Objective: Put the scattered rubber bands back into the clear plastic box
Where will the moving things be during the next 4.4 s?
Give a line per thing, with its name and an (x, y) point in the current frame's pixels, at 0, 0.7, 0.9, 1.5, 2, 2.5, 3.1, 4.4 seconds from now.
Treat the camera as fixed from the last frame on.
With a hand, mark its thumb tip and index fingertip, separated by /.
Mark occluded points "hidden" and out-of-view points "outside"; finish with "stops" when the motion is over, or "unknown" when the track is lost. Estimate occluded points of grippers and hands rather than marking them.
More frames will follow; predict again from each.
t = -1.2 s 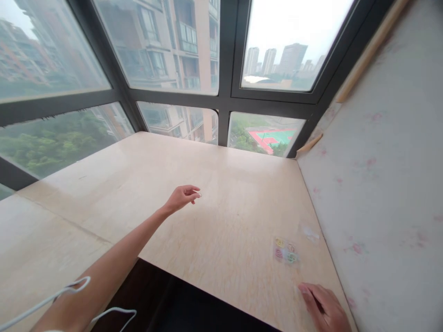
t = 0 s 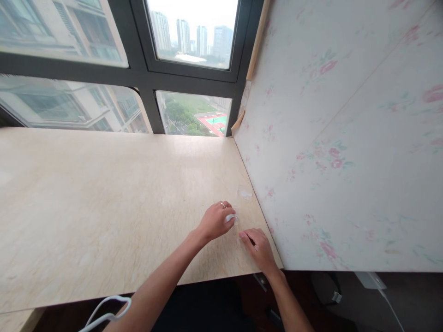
clear plastic box lid: (244, 193) (244, 193) (244, 193) (242, 193) (229, 190) (213, 223) (223, 240) (232, 221)
left hand: (233, 218)/(237, 216) (202, 224)/(205, 223) (188, 223)/(193, 224) (186, 225)/(192, 224) (187, 227)/(191, 220) (213, 239)/(205, 203) (224, 241)/(231, 225) (229, 236)/(227, 210)
right hand: (242, 233)/(243, 242) (242, 234)/(242, 242) (247, 229)/(242, 233) (241, 199)/(238, 182) (225, 192)/(233, 173) (221, 211)/(207, 205) (226, 234)/(219, 222) (233, 230)/(237, 204)

